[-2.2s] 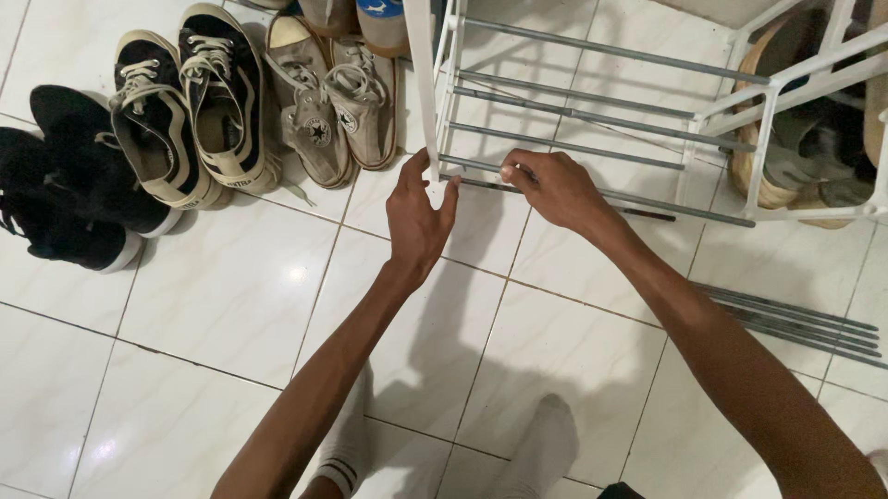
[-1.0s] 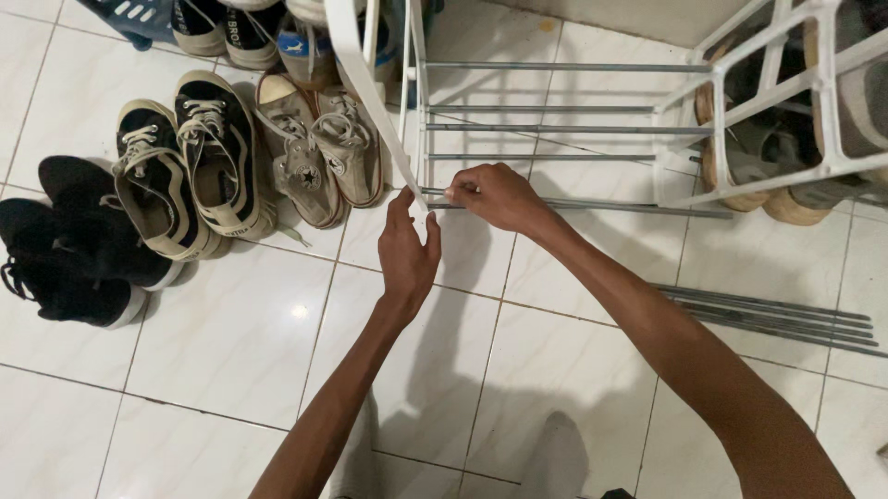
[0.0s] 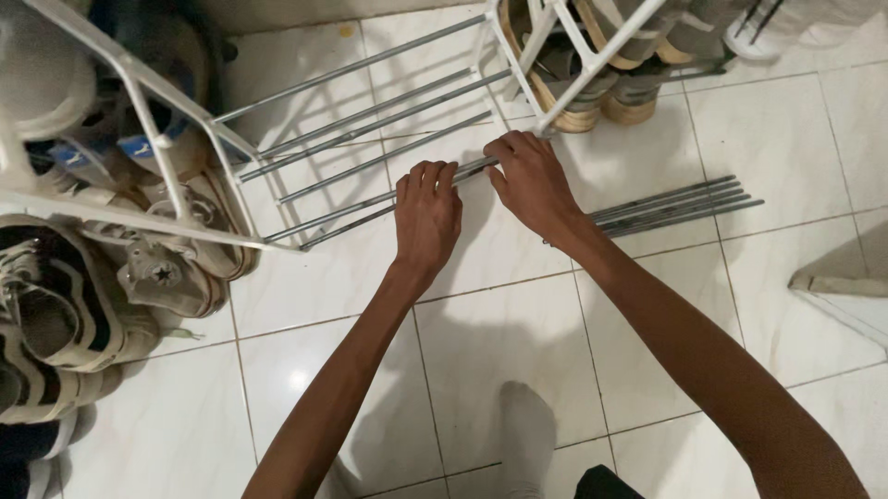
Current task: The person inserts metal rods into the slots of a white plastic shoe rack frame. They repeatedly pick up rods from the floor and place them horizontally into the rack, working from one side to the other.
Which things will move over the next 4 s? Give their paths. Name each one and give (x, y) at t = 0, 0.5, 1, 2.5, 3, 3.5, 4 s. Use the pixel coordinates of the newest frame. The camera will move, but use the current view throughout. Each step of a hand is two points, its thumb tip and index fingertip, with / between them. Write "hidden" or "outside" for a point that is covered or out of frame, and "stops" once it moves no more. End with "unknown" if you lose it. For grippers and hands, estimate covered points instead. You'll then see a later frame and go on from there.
grey metal rod: (405, 191) (414, 179) (414, 182) (398, 206) stops
white plastic rack side panel: (562, 35) (568, 40) (568, 49) (589, 94) (573, 96) stops
left hand: (452, 193)/(454, 164) (526, 160)/(529, 123) (529, 146)/(539, 123) (519, 192)/(511, 187) (501, 197)/(528, 172) (512, 185)/(517, 175) (516, 186)/(502, 192)
right hand: (489, 172)/(489, 155) (552, 140)/(562, 113) (541, 145)/(549, 116) (539, 186)/(545, 177) (537, 186)/(544, 176) (536, 184)/(542, 181) (538, 186)/(545, 185)

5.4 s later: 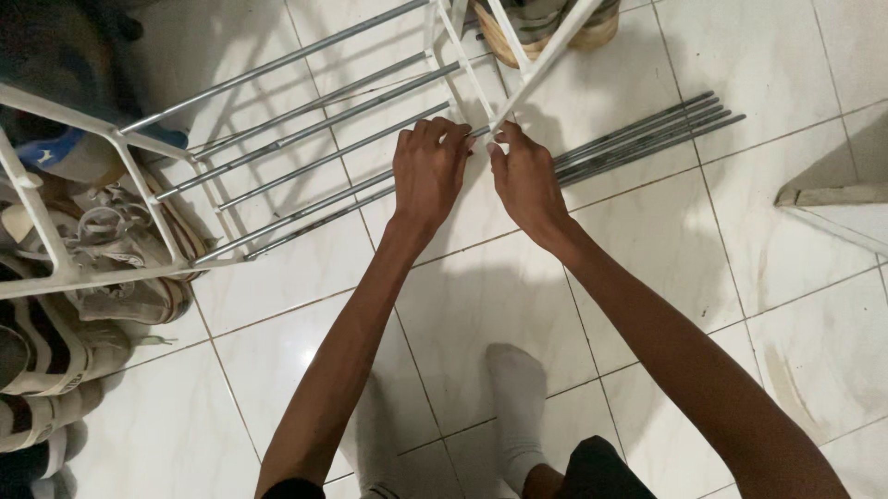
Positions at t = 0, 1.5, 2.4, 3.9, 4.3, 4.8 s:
grey metal rod: (343, 194) (341, 230) stops
grey metal rod: hidden (658, 135) (566, 161) (301, 161) (289, 171) (260, 177)
white plastic rack side panel: (502, 35) (494, 18) stops
left hand: (469, 143)/(465, 135) (531, 189)/(539, 177) (424, 204)/(444, 177) (224, 245)/(208, 216) (231, 244)/(224, 217) (210, 241)/(205, 202)
right hand: (492, 145)/(499, 130) (577, 179)/(583, 173) (488, 189)/(482, 176) (277, 197)/(250, 190) (292, 194)/(269, 182) (215, 213)/(215, 191)

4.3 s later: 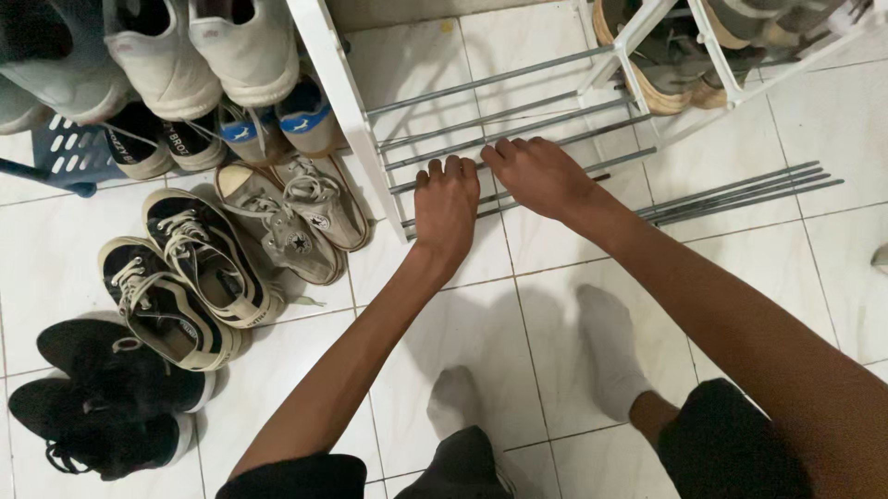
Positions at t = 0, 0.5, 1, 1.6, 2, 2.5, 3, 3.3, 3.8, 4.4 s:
grey metal rod: (519, 152) (525, 145) (553, 123) (547, 90) (556, 76) (553, 87) (552, 80) (552, 71) stops
white plastic rack side panel: (344, 97) (344, 97) (344, 97) (344, 97) (341, 130) (341, 143) (352, 140) (356, 129) (338, 160) (338, 165)
left hand: (450, 203)/(456, 180) (455, 192)/(471, 159) (463, 188)/(476, 143) (463, 154)/(450, 107) (405, 157)/(370, 99) (410, 171)/(378, 106) (426, 145)/(368, 103) (426, 132)/(369, 85) (412, 117)/(372, 86) (415, 128)/(365, 89)
right hand: (514, 171)/(501, 159) (492, 163)/(490, 149) (503, 148)/(516, 150) (465, 107)/(469, 104) (456, 92)/(451, 92) (452, 101)/(453, 101) (446, 89)/(463, 99) (448, 82)/(443, 76) (435, 85)/(434, 82) (431, 86)/(437, 99)

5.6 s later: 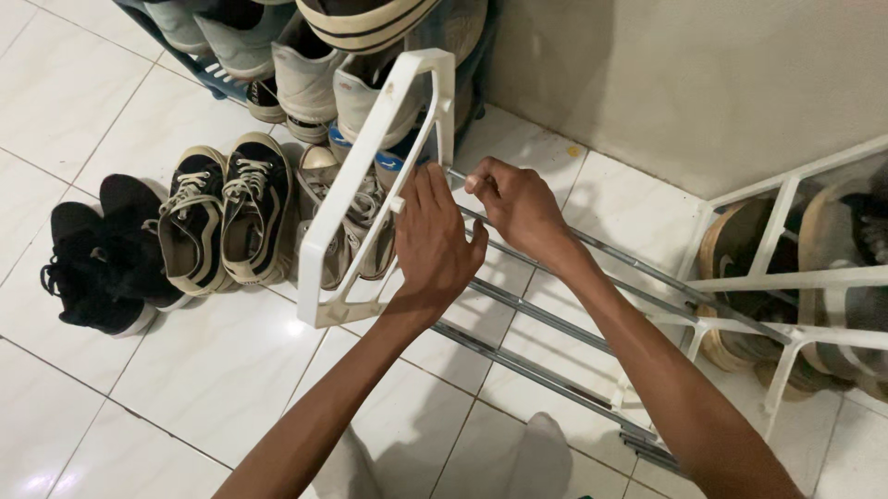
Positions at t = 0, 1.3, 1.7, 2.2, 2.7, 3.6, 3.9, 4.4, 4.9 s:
grey metal rod: (610, 252) (622, 254) (624, 257) (637, 256) (656, 264) stops
white plastic rack side panel: (386, 197) (393, 192) (395, 218) stops
white plastic rack side panel: (798, 409) (798, 409) (798, 409) (798, 409) outside outside outside outside outside
left hand: (477, 224)/(436, 166) (478, 229)/(441, 169) (505, 262)/(504, 200) (595, 274)/(629, 218) (753, 348)/(809, 321) (820, 349)/(856, 355) (809, 355)/(853, 352) (814, 353)/(854, 355) (819, 354)/(859, 353)
right hand: (475, 182)/(474, 185) (465, 182)/(479, 188) (511, 206)/(519, 199) (646, 272)/(661, 262) (764, 371)/(829, 344) (758, 383)/(813, 377) (769, 383)/(820, 374) (765, 379)/(818, 374) (760, 378)/(803, 373)

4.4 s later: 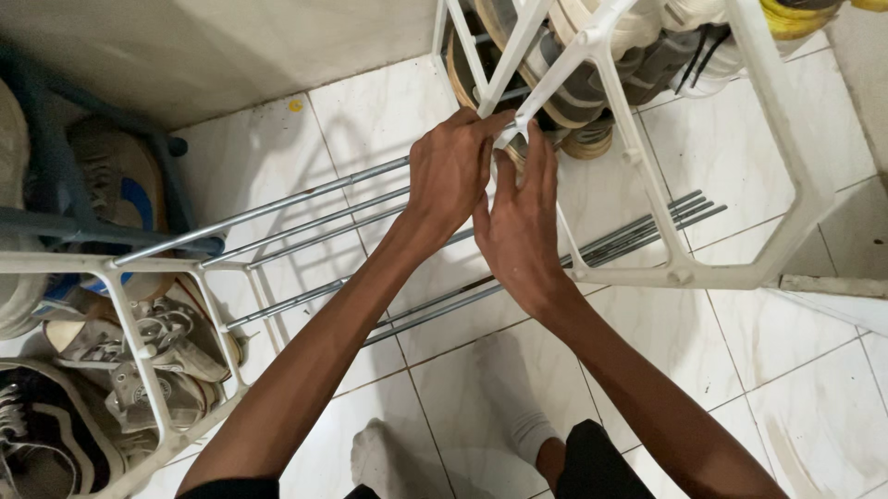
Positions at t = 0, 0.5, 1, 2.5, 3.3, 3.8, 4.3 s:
grey metal rod: (319, 191) (317, 193) (319, 194) (322, 206) (326, 208) (324, 215) (320, 206)
white plastic rack side panel: (635, 155) (638, 154) (629, 152) (627, 156) (626, 153) (616, 152) (619, 148)
left hand: (487, 140)/(509, 114) (489, 138)/(510, 110) (490, 134)/(506, 114) (462, 149)/(446, 158) (448, 158)/(430, 166) (449, 152)/(431, 177) (437, 160)/(425, 154)
right hand: (481, 190)/(502, 154) (479, 193)/(495, 162) (475, 191)/(496, 153) (466, 174)/(482, 171) (461, 177)/(478, 157) (452, 175)/(480, 183) (453, 180)/(473, 165)

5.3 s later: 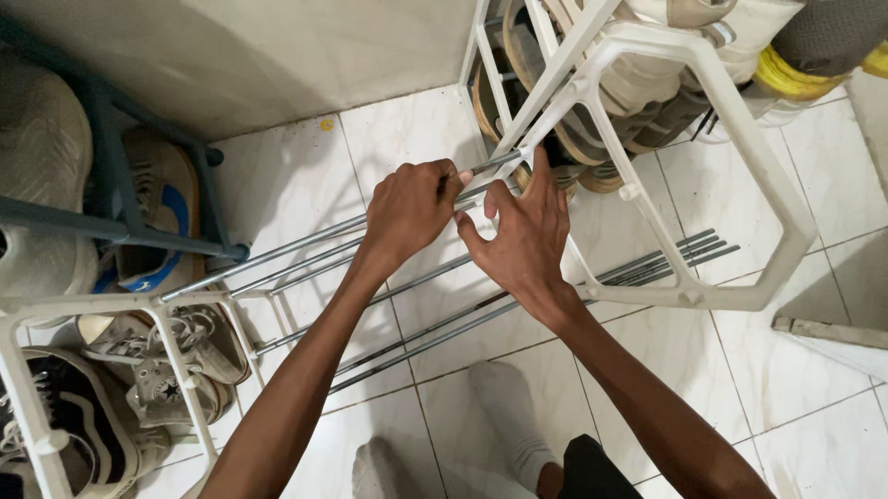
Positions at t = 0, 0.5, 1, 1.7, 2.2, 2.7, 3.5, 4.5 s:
grey metal rod: (343, 226) (349, 225) (355, 232) (319, 271) stops
white plastic rack side panel: (633, 191) (632, 191) (634, 185) (644, 216) stops
left hand: (468, 174)/(449, 201) (471, 178)/(453, 191) (473, 176)/(458, 192) (430, 263)/(440, 220) (409, 313)/(383, 264) (408, 312)/(388, 261) (375, 295)/(386, 270) (466, 301)/(470, 263)
right hand: (464, 218)/(494, 215) (470, 214)/(494, 199) (471, 219)/(497, 207) (446, 289)/(448, 236) (434, 303)/(421, 252) (428, 305)/(415, 263) (426, 277)/(428, 244) (488, 298)/(495, 278)

